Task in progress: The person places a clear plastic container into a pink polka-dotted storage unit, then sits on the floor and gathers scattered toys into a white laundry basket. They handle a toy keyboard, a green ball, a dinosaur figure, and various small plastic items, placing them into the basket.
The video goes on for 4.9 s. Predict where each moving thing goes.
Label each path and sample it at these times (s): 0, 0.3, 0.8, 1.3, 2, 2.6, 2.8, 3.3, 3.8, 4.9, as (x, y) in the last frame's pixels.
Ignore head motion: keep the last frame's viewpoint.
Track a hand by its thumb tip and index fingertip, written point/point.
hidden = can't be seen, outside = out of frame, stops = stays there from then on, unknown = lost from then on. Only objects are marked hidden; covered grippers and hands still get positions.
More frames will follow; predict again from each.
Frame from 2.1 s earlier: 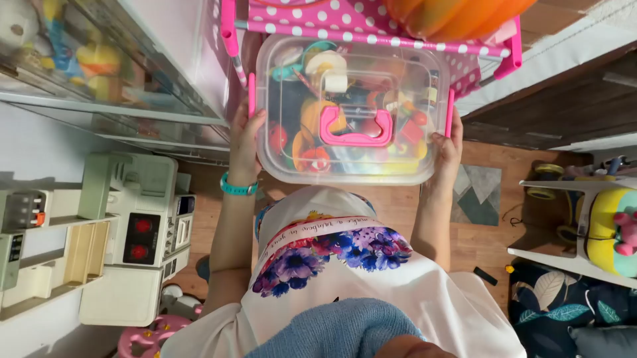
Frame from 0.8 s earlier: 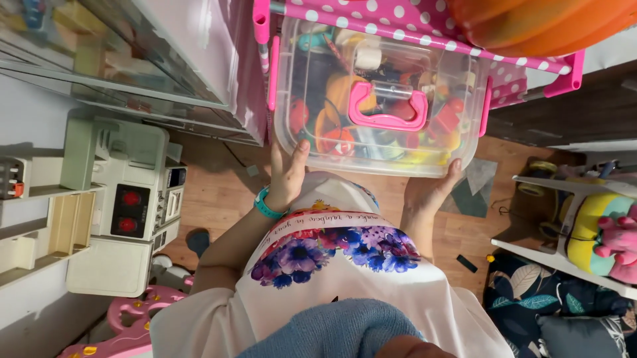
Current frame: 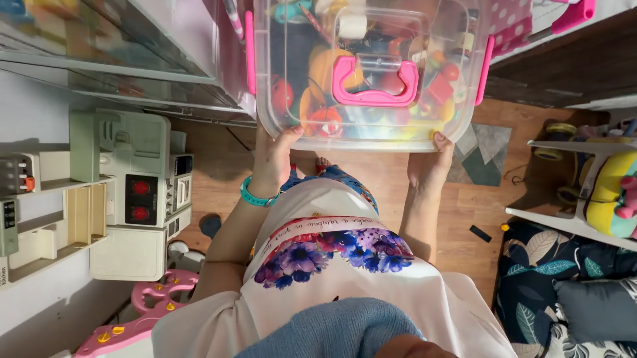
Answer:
clear plastic toy container with pink handle: (368, 68) (359, 118) (336, 144) (322, 150) (324, 113) (334, 96) (335, 100) (325, 86) (324, 89) (320, 89)
pink polka-dotted storage unit: (503, 28) (503, 28) (503, 28) (503, 28) (503, 28) (503, 28) (503, 28) (503, 28) (503, 28) (324, 58)
left hand: (296, 129)/(286, 93) (286, 190)/(271, 146) (273, 198)/(269, 166) (268, 192)/(264, 165) (278, 150)/(274, 127) (294, 131)/(282, 109) (293, 119)/(283, 100) (283, 90)/(271, 74) (281, 80)/(262, 71) (274, 102)/(256, 84)
right hand: (438, 137)/(442, 110) (426, 200)/(431, 171) (389, 214)/(395, 192) (368, 207)/(372, 192) (376, 158)/(379, 139) (389, 127)/(388, 108) (388, 117)/(390, 98) (381, 86)/(383, 70) (368, 83)/(372, 68) (396, 96)/(401, 88)

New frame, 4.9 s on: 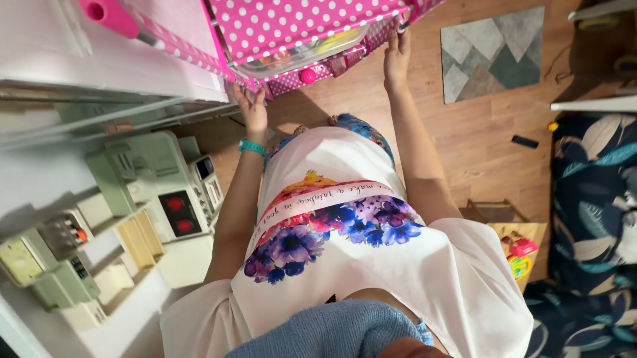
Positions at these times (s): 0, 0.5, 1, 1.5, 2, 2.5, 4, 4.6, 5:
pink polka-dotted storage unit: (294, 25) (287, 39) (278, 43) (286, 28) outside outside hidden hidden hidden
left hand: (261, 86)/(236, 73) (271, 87)/(237, 79) (269, 84)/(232, 77) (267, 82)/(228, 77) (377, 128)/(377, 122) (454, 188)/(446, 189) (516, 339)/(514, 331) outside outside
right hand: (392, 29)/(397, 16) (398, 30)/(396, 28) (395, 40)/(395, 40) (388, 49)/(397, 29) (404, 108)/(402, 100) (485, 216)/(480, 212) outside outside outside

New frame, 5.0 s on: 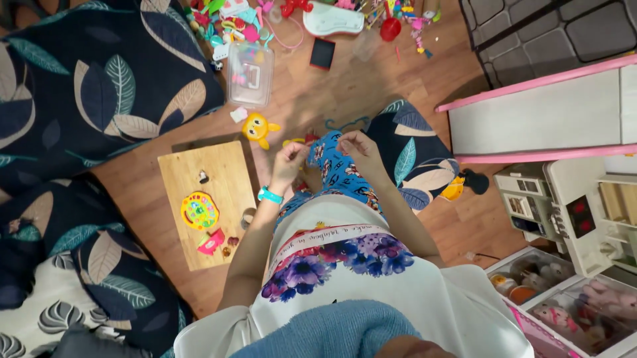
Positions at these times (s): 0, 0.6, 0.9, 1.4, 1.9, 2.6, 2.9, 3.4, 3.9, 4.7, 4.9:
left hand: (306, 151)/(307, 151) (332, 74)/(332, 76) (374, 16)/(372, 28) outside outside outside outside outside outside outside outside
right hand: (343, 143)/(340, 142) (355, 49)/(351, 49) outside outside outside outside outside outside outside outside outside

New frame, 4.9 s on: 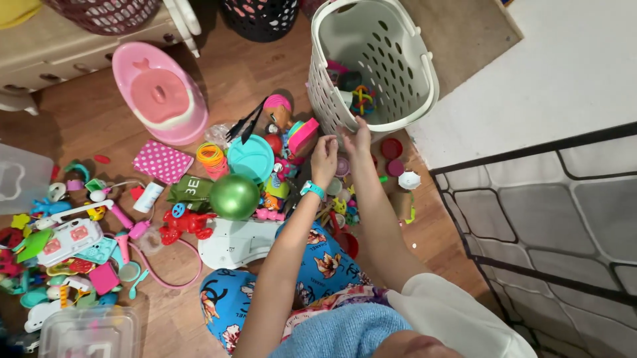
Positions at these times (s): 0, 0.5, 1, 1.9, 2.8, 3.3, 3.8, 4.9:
white laundry basket: (372, 70) (363, 86) (357, 94) (150, 258) outside outside outside outside
left hand: (335, 141)/(334, 138) (343, 138)/(325, 126) (338, 148)/(333, 139) (189, 316)/(173, 318) outside outside outside outside
right hand: (359, 113)/(354, 112) (346, 150)/(336, 144) (352, 165)/(349, 152) (231, 286)/(213, 278) outside outside outside (200, 291)/(191, 283)

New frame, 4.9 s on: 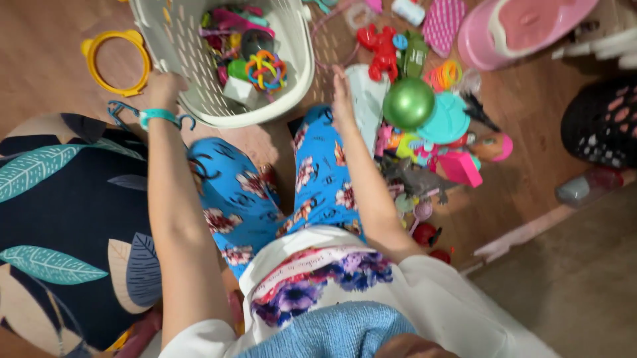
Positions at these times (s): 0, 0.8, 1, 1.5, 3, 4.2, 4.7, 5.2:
white laundry basket: (231, 55) (234, 44) (233, 41) (237, 48) (238, 76) stops
red and black toy tablet: (297, 127) hidden hidden hidden (274, 65) (266, 91) (261, 102) (259, 99)
white and pink toy keyboard: (365, 101) (365, 101) (365, 101) (365, 101) (364, 98) (369, 100) (372, 102) (380, 100)
left hand: (183, 78)/(174, 67) (179, 72)/(179, 66) (178, 72)/(179, 68) (181, 72)/(181, 68) (241, 66)/(248, 52) (255, 112)/(258, 85) (258, 107)/(254, 88) (250, 91)/(248, 85)
right hand: (334, 78)/(337, 66) (335, 138)/(331, 125) (338, 143)/(332, 129) (358, 112)/(358, 106) (355, 96)/(365, 88) (361, 138)/(374, 116) (350, 141)/(377, 120) (363, 143)/(381, 128)

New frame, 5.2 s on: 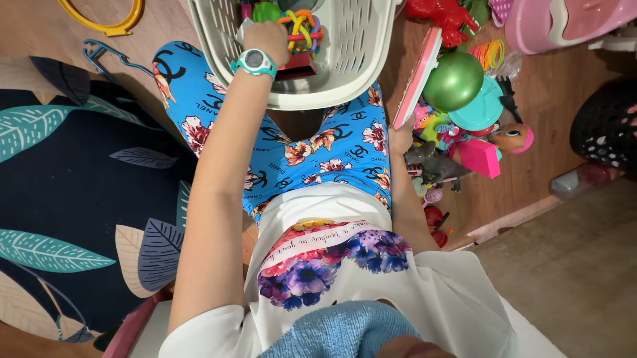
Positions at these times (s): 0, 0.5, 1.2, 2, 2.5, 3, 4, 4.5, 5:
white and pink toy keyboard: (418, 78) (406, 76) (473, 42) hidden hidden hidden hidden hidden hidden
large shiny green ball: (453, 81) (453, 81) (453, 81) (453, 81) (453, 81) (453, 81) (440, 68) (362, 44) (280, 19)
left hand: (277, 52)/(275, 42) (276, 52)/(275, 41) (284, 31)/(270, 2) (281, 3)/outside (272, 18)/outside (273, 26)/(273, 0) (255, 19)/(251, 12) unknown
right hand: (391, 123)/(413, 109) (387, 119)/(406, 110) (429, 83)/(468, 56) outside unknown

